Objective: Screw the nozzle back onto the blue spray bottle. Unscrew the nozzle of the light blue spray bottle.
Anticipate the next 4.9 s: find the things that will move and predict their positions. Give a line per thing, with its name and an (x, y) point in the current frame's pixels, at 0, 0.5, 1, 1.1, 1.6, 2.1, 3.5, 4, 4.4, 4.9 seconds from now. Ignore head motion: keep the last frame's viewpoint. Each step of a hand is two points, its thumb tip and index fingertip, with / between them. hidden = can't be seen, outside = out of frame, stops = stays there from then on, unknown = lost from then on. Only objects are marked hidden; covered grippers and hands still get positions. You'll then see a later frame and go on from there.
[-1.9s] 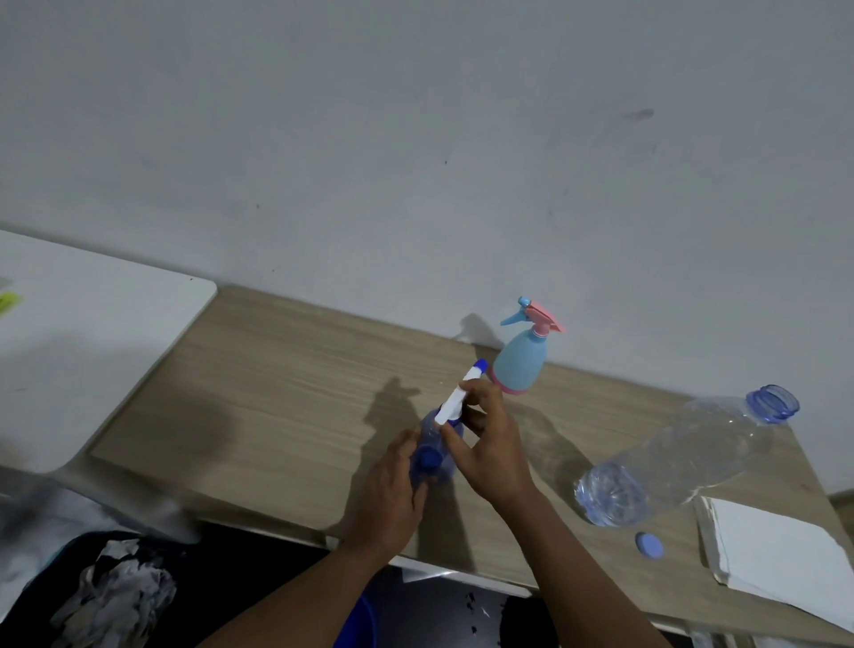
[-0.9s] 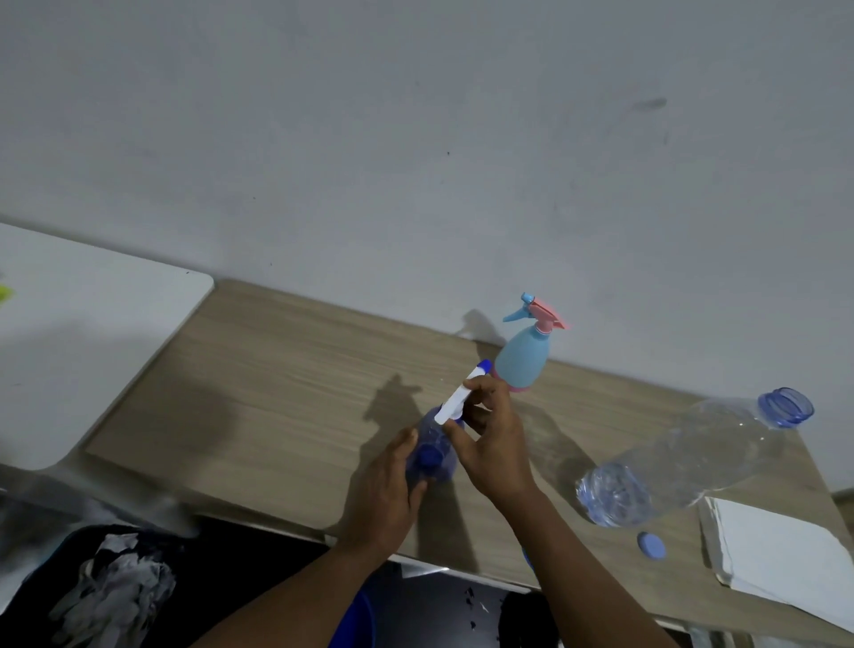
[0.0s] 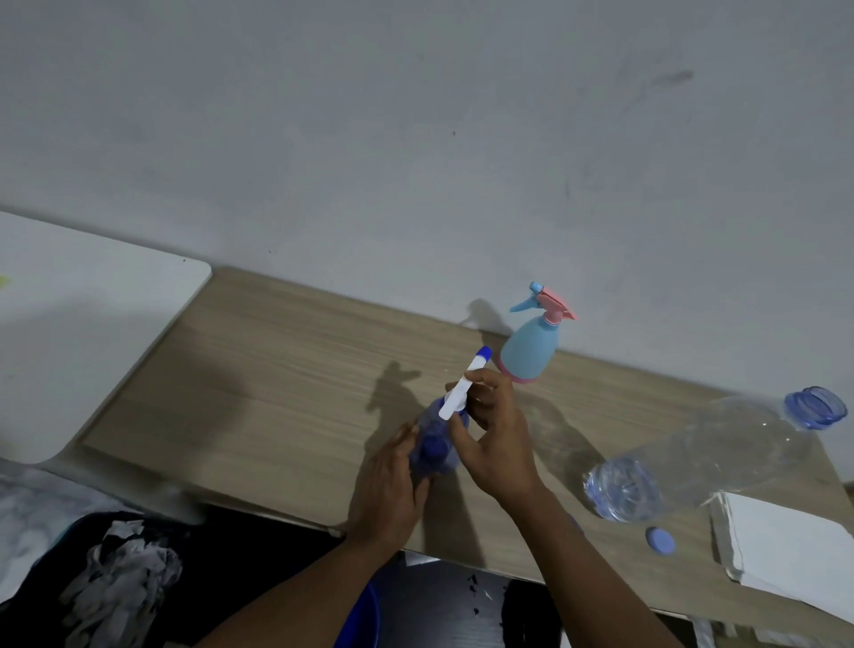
translucent blue spray bottle: (436, 438) (435, 438) (454, 433) (470, 435) (568, 548) (578, 587) (447, 328) stops
white and blue spray nozzle: (464, 382) (467, 385) (498, 382) (514, 376) (542, 425) (520, 458) (456, 267) stops
left hand: (432, 474)/(414, 421) (431, 479)/(411, 429) (424, 498)/(409, 441) (411, 498)/(386, 443) (397, 511)/(371, 435) (398, 514)/(371, 435) (396, 520)/(370, 432) (396, 519)/(368, 434) (475, 445)/(461, 402) (536, 371)/(515, 331)
right hand: (450, 413)/(465, 378) (445, 416)/(466, 378) (476, 379)/(483, 360) (495, 377)/(496, 360) (537, 407)/(522, 440) (513, 438)/(510, 473) (455, 284)/(463, 279) (522, 297)/(545, 275) (592, 339)/(599, 328) (571, 321)/(569, 312)

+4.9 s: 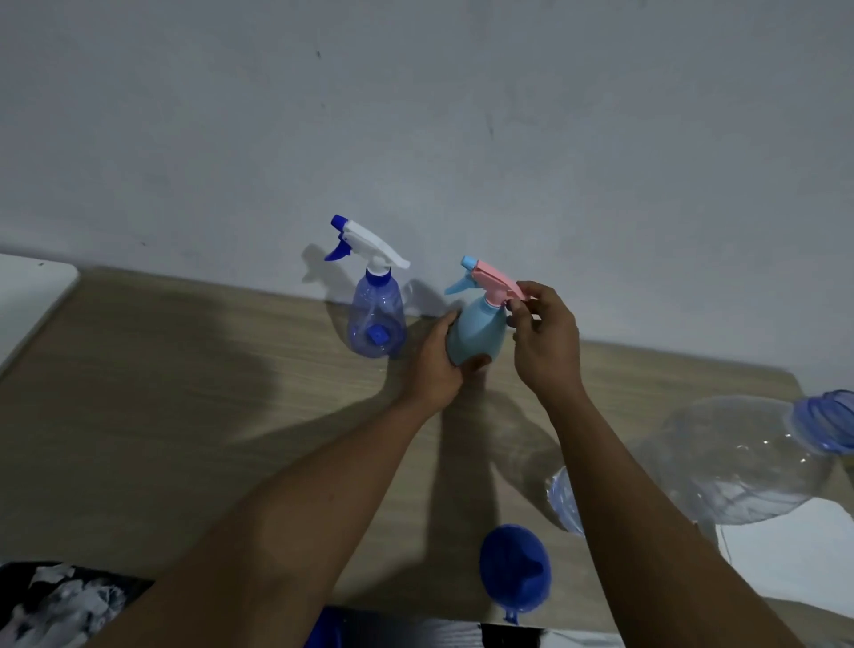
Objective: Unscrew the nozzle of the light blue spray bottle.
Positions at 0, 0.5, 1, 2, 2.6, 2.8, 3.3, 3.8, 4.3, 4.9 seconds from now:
light blue spray bottle: (476, 334) (453, 385) (364, 566) (356, 555) (347, 563) (354, 567) (359, 590) (365, 592) (369, 605) (360, 605)
pink and light blue spray nozzle: (491, 281) (478, 316) (366, 513) (345, 515) (345, 470) (363, 465) (363, 474) (354, 483) (358, 482) (348, 484)
left hand: (486, 360)/(459, 314) (455, 404)/(430, 351) (370, 576)/(348, 517) (362, 577)/(354, 491) (375, 581)/(346, 495) (377, 589)/(355, 495) (383, 620)/(352, 502) (392, 644)/(346, 504) outside/(351, 516) outside/(341, 517)
right hand: (518, 299)/(516, 288) (507, 341)/(498, 332) (413, 515)/(401, 505) (353, 538)/(378, 494) (345, 493)/(378, 443) (357, 487)/(391, 447) (369, 496)/(391, 445) (369, 497)/(393, 455) (379, 505)/(375, 487) (381, 516)/(371, 489)

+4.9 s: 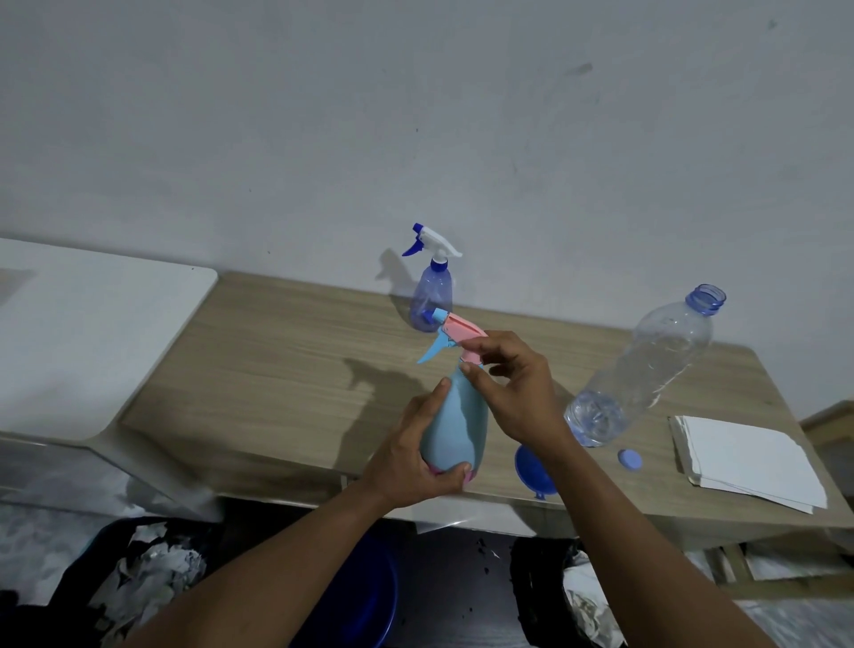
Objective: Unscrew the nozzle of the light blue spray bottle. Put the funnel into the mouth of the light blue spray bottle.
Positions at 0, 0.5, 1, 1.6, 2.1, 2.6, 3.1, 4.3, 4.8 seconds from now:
light blue spray bottle: (455, 422) (454, 419) (457, 411) (441, 413) (437, 416) stops
pink and light blue spray nozzle: (459, 330) (460, 326) (467, 316) (570, 223) (491, 365) (482, 381) stops
blue plastic funnel: (536, 469) (536, 469) (536, 469) (536, 469) (536, 469) (536, 469) (536, 469) (540, 429) (513, 391)
left hand: (468, 463)/(441, 378) (466, 460)/(439, 376) (469, 452)/(442, 369) (457, 450)/(426, 376) (446, 447)/(424, 385) (437, 449)/(414, 386) (438, 446)/(417, 394) (435, 442)/(421, 398) (431, 455)/(417, 404)
right hand: (468, 366)/(464, 347) (466, 364)/(465, 342) (467, 355)/(474, 333) (557, 254)/(594, 230) (495, 380)/(506, 363) (485, 396)/(495, 381) (520, 383)/(527, 374) (524, 439)/(548, 405) (495, 415)/(526, 372)

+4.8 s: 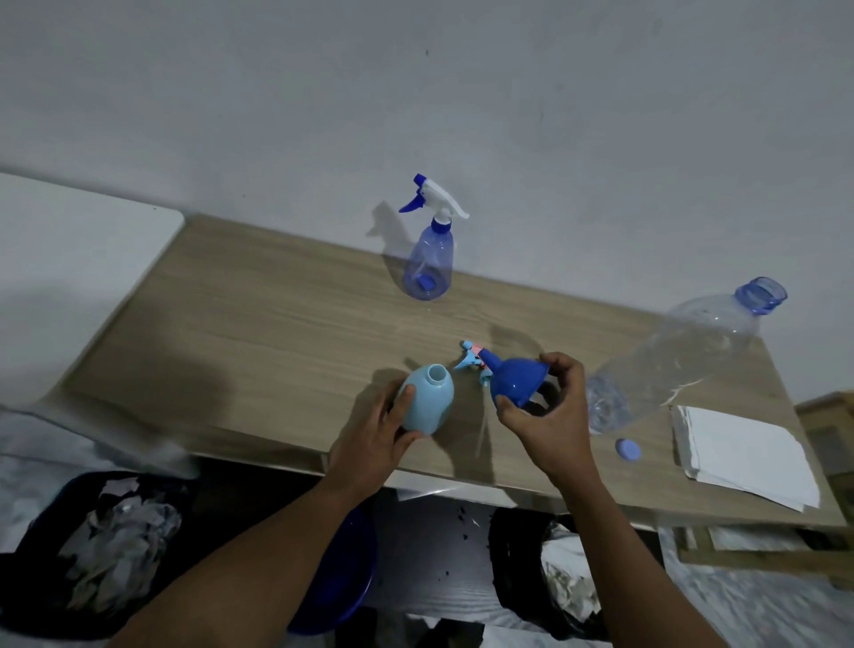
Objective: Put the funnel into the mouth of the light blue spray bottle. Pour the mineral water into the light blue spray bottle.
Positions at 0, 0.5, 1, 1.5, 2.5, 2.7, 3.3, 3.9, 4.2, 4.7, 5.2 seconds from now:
light blue spray bottle: (427, 399) (424, 400) (423, 408) (425, 406) (428, 405) (428, 406) (431, 405) (453, 414) stops
blue plastic funnel: (516, 378) (467, 355) (444, 360) stops
large clear water bottle: (675, 357) (675, 357) (675, 357) (675, 357) (662, 363) (644, 367) (579, 401) (588, 407) (588, 408) (594, 404) (603, 391)
left hand: (420, 439)/(408, 384) (419, 441)/(409, 381) (416, 436)/(407, 378) (419, 434)/(407, 385) (421, 438)/(407, 380) (426, 436)/(413, 380) (433, 426)/(411, 387) (461, 401)/(412, 357) (463, 401)/(420, 360) (474, 394)/(424, 351) (479, 395)/(422, 349)
right hand: (496, 405)/(535, 359) (446, 382)/(491, 306) (416, 393)/(458, 305) (544, 376)/(578, 357) (629, 363)/(721, 323) (610, 370)/(699, 313) (554, 417)/(570, 321) (557, 417)/(555, 324) (561, 422)/(549, 332) (566, 413)/(550, 327) (575, 404)/(552, 317)

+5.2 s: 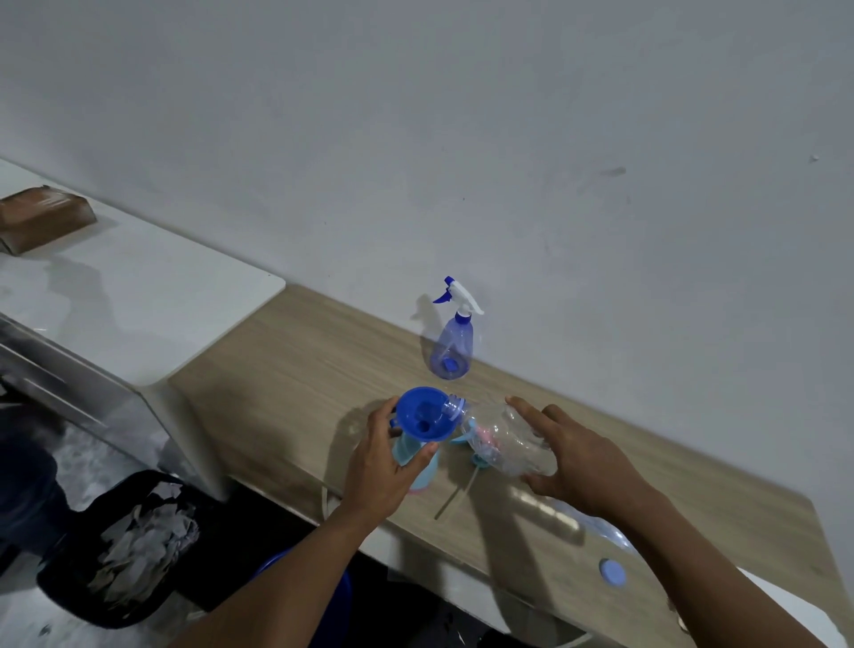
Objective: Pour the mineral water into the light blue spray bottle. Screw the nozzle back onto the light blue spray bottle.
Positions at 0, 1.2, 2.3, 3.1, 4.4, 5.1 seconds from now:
blue plastic funnel: (427, 414) (427, 414) (427, 414) (427, 414) (518, 467) (501, 521)
large clear water bottle: (543, 466) (581, 446) (629, 464) stops
left hand: (438, 445)/(405, 399) (435, 445)/(404, 399) (435, 446)/(407, 396) (418, 465)/(391, 407) (415, 475)/(403, 427) (413, 471)/(402, 422)
right hand: (521, 476)/(510, 393) (532, 451)/(501, 376) (610, 470)/(683, 422) (498, 467)/(535, 433) (487, 457)/(539, 450) (477, 535)/(512, 496)

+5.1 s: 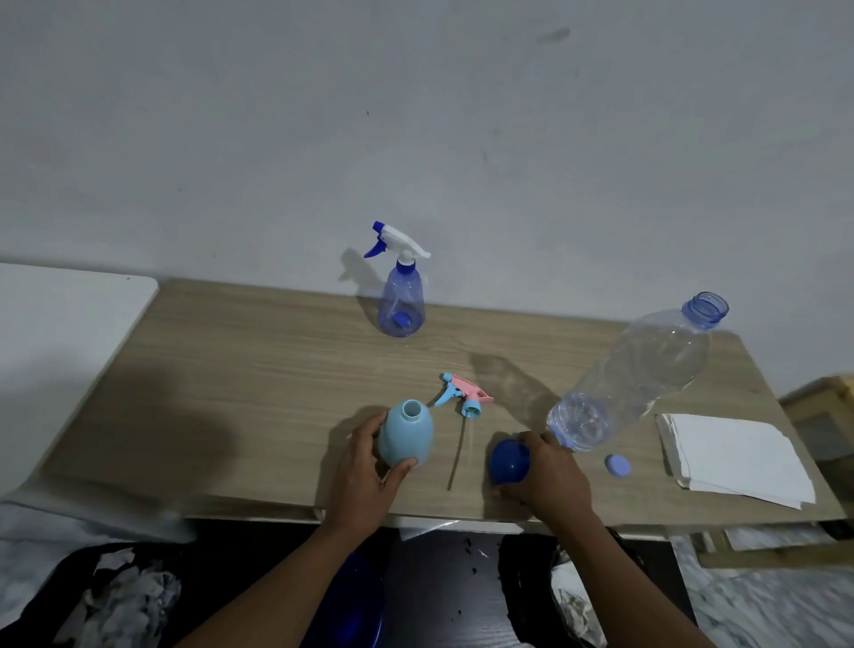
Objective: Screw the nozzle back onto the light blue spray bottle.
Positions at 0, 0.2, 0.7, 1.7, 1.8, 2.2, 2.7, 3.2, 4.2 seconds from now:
light blue spray bottle: (406, 434) (406, 434) (406, 435) (407, 430) (410, 428) (430, 417) (435, 428) (430, 418) (428, 396)
pink and light blue spray nozzle: (463, 390) (463, 390) (461, 390) (512, 207) (499, 207) (443, 293) (451, 306) (437, 286) (445, 261)
left hand: (415, 459)/(385, 412) (415, 459)/(384, 413) (419, 465)/(387, 411) (426, 472)/(384, 395) (431, 473)/(388, 388) (450, 464)/(401, 367) (472, 479)/(413, 370) (470, 472)/(405, 354) (463, 448)/(402, 330)
right hand: (497, 490)/(515, 436) (489, 454)/(519, 419) (466, 400)/(479, 386) (496, 246)/(530, 219) (484, 249)/(520, 216) (439, 331)/(467, 296) (436, 352)/(486, 314) (451, 337)/(433, 320) (432, 320)/(441, 275)

